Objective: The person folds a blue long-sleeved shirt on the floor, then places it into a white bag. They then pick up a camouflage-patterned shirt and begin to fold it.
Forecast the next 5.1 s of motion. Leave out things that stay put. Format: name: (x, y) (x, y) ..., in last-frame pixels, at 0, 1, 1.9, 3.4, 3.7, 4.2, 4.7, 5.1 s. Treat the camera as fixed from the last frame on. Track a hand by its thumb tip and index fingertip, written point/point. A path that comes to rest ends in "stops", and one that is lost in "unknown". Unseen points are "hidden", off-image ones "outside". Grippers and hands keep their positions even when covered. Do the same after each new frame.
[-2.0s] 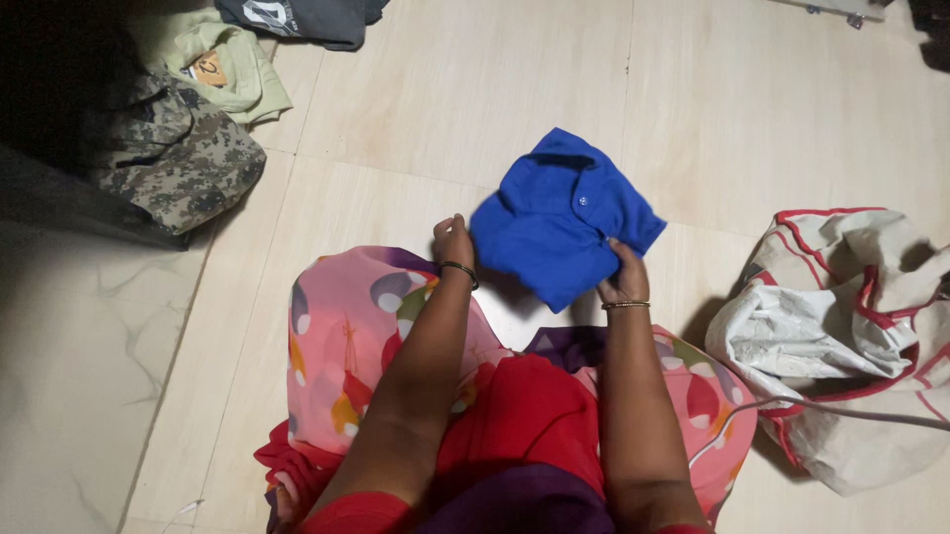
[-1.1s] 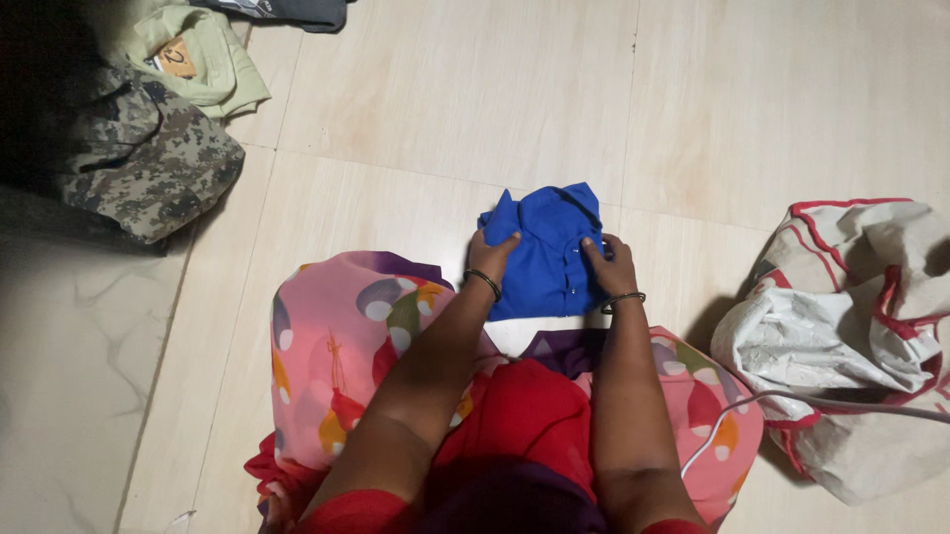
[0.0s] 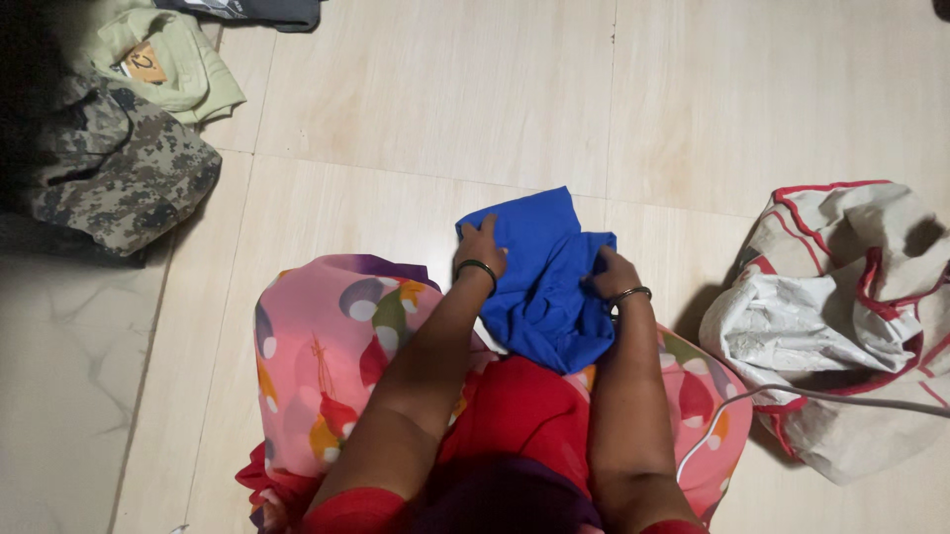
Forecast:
blue long-sleeved shirt: (542, 279) (516, 216) (519, 225) (517, 225) (539, 123) (554, 142) (588, 185) (580, 200)
left hand: (507, 254)/(493, 215) (484, 240)/(473, 204) (427, 218)/(423, 167) (360, 238)/(349, 229) (311, 42)/(312, 28) (393, 274)/(392, 259) (515, 319)/(518, 324) (475, 238)/(449, 210)
right hand: (581, 277)/(596, 255) (547, 279)/(570, 260) (614, 262)/(629, 260) (642, 271)/(645, 253) (770, 114)/(772, 90) (701, 227)/(713, 209) (525, 326)/(511, 302) (552, 310)/(563, 308)

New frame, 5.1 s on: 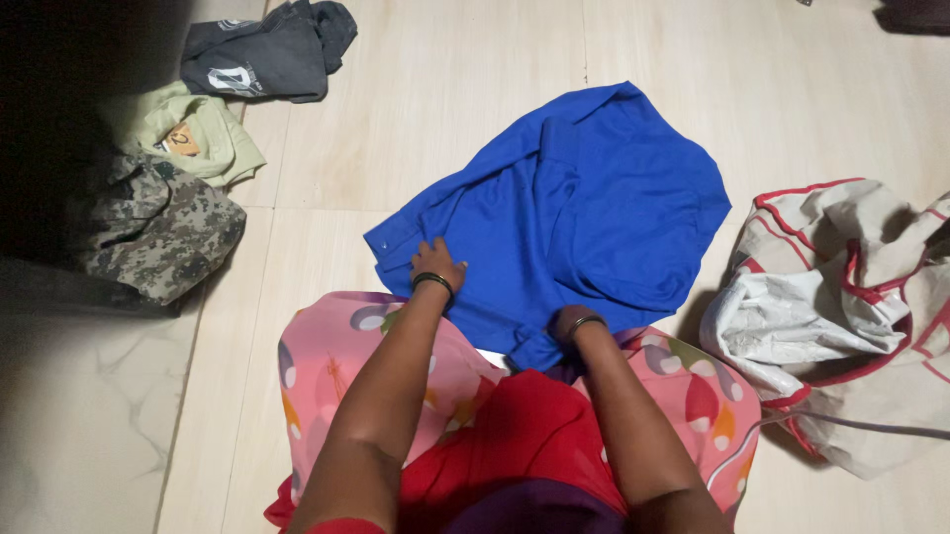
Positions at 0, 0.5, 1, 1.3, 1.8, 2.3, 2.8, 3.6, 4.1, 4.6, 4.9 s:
blue long-sleeved shirt: (561, 223) (567, 224) (530, 217) (508, 210) (512, 210) (554, 201) (536, 207) (498, 219) (513, 222) (515, 80) (491, 146)
left hand: (467, 266)/(441, 243) (438, 253)/(434, 225) (248, 235)/(246, 236) (234, 233)/(216, 219) (394, 242)/(408, 210) (412, 252)/(435, 210) (376, 258)/(374, 247) (407, 263)/(397, 232) (386, 264)/(364, 259) (281, 29)/outside (311, 224)/(316, 197)
right hand: (548, 329)/(559, 326) (542, 319)/(566, 274) (572, 287)/(584, 255) (577, 264)/(595, 236) (529, 304)/(520, 293) (540, 287)/(568, 265) (543, 296)/(536, 263) (591, 308)/(605, 284) (603, 296)/(642, 277) (752, 87)/(783, 36) (667, 215)/(678, 182)

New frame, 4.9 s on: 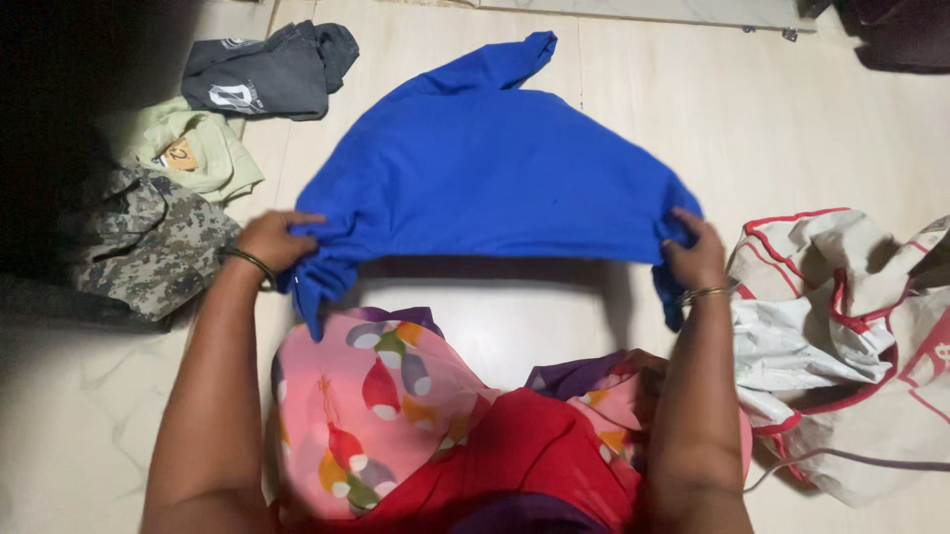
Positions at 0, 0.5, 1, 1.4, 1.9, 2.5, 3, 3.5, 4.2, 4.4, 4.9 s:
blue long-sleeved shirt: (493, 175) (488, 239) (503, 250) (493, 259) (509, 276) (514, 292) (524, 298) (563, 286) (516, 266) (516, 273) (519, 278)
left hand: (313, 248)/(318, 222) (311, 338)/(317, 329) (339, 280)/(328, 276) (422, 257)/(411, 223) (412, 300)/(387, 301) (392, 221)/(369, 202) (456, 326)/(486, 313) (462, 356)/(496, 350) (409, 216)/(415, 206) (396, 197)/(396, 189) (388, 197)/(385, 189)
right hand: (666, 245)/(677, 213) (601, 336)/(608, 323) (635, 304)/(644, 292) (574, 297)/(590, 269) (592, 320)/(616, 306) (603, 320)/(615, 316) (603, 297)/(619, 300) (456, 195)/(472, 161) (729, 187)/(730, 175) (717, 248)/(718, 239) (712, 262)/(723, 265)

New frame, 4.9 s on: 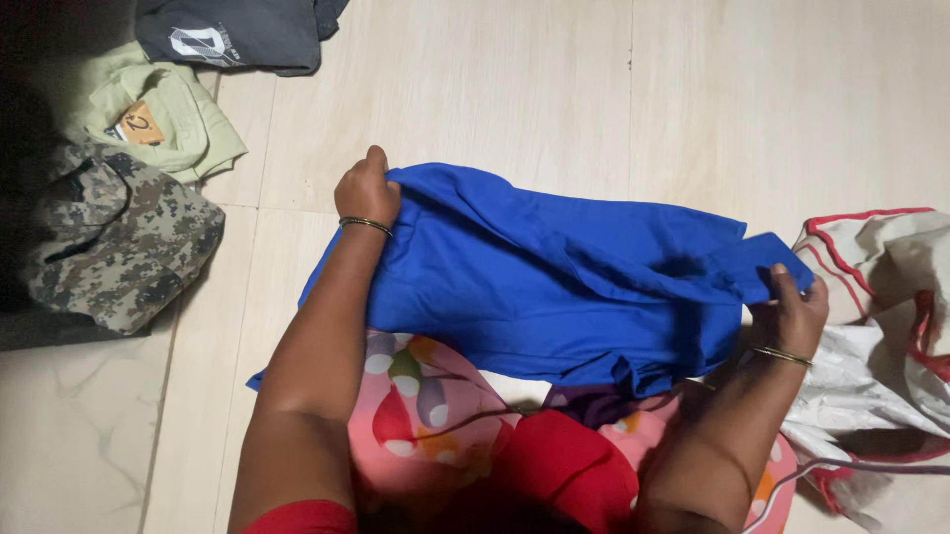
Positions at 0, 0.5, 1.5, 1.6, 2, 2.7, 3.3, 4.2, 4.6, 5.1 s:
blue long-sleeved shirt: (542, 282) (541, 282) (536, 284) (537, 283) (536, 282) (498, 229) (493, 227) (498, 205) (502, 196) (492, 196)
left hand: (385, 179)/(381, 171) (414, 223)/(420, 173) (399, 184)/(391, 174) (397, 186)/(391, 175) (418, 186)/(412, 172) (349, 140)/(324, 109) (346, 141)/(324, 116) (427, 195)/(404, 154) (428, 182)/(409, 143) (448, 235)/(433, 194)
right hand: (776, 269)/(788, 273) (728, 273)/(753, 271) (713, 277)/(738, 279) (693, 278)/(727, 279) (677, 281)/(714, 284) (708, 168)/(721, 172) (735, 161)/(758, 163) (616, 195)/(636, 166) (628, 196)/(642, 165) (609, 255)/(636, 230)

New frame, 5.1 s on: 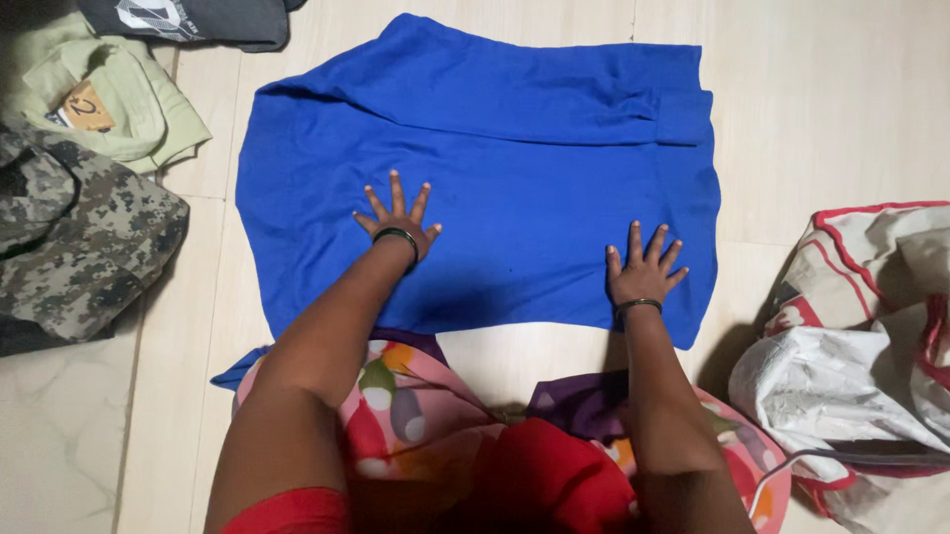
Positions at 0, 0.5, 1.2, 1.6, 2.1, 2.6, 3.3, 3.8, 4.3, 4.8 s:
blue long-sleeved shirt: (487, 185) (481, 163) (512, 194) (508, 187) (513, 203) (513, 225) (517, 195) (525, 185) (531, 185) (522, 205)
left hand: (441, 226)/(427, 183) (437, 191)/(421, 146) (362, 294)/(324, 273) (365, 275)/(344, 255) (254, 227)/(228, 224) (511, 308)/(524, 284) (398, 272)/(389, 245) (421, 283)/(415, 248) (388, 228)/(389, 220) (387, 222)/(395, 193)
right hand: (608, 247)/(637, 221) (611, 225)/(637, 198) (602, 288)/(627, 259) (605, 294)/(640, 269) (604, 282)/(637, 259) (609, 265)/(609, 253) (586, 290)/(572, 249) (581, 266)/(617, 236) (596, 262)/(628, 245) (757, 224)/(784, 177)

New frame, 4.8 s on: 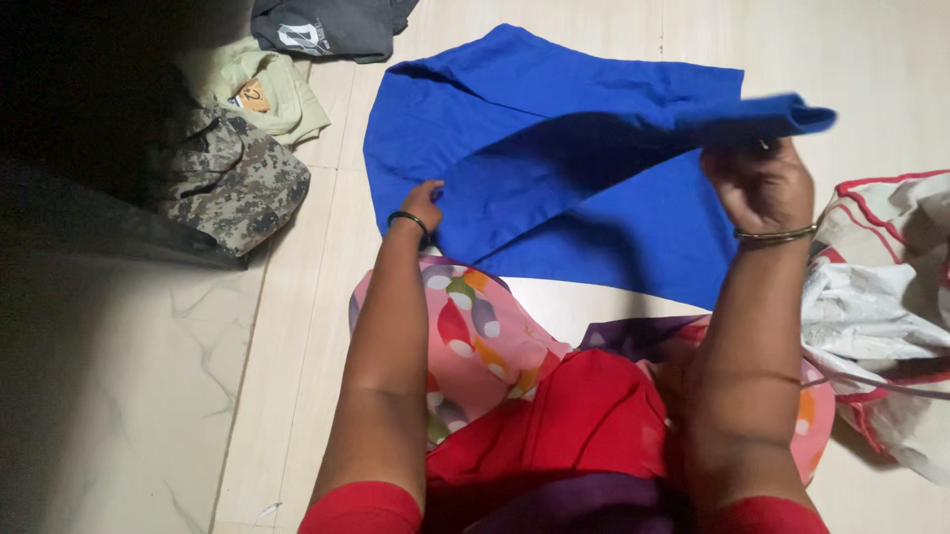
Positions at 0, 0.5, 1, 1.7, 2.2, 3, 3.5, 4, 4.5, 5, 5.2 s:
blue long-sleeved shirt: (552, 175) (555, 176) (549, 182) (535, 179) (536, 179) (536, 183) (536, 185) (545, 185) stops
left hand: (434, 206)/(441, 183) (440, 228)/(432, 186) (409, 200)/(403, 205) (421, 211)/(405, 199) (416, 201)/(403, 189) (484, 246)/(481, 202) (483, 249)/(479, 206) (481, 247)/(477, 203) (483, 243)/(483, 197) (406, 209)/(398, 198) (388, 201)/(383, 197)
right hand: (742, 158)/(761, 122) (771, 213)/(786, 199) (778, 237)/(775, 237) (726, 247)/(731, 240) (715, 268)/(742, 272) (741, 219)/(753, 228) (705, 194)/(709, 194) (716, 176)/(734, 165) (689, 201)/(707, 188) (662, 227)/(681, 208) (663, 227)/(684, 209)

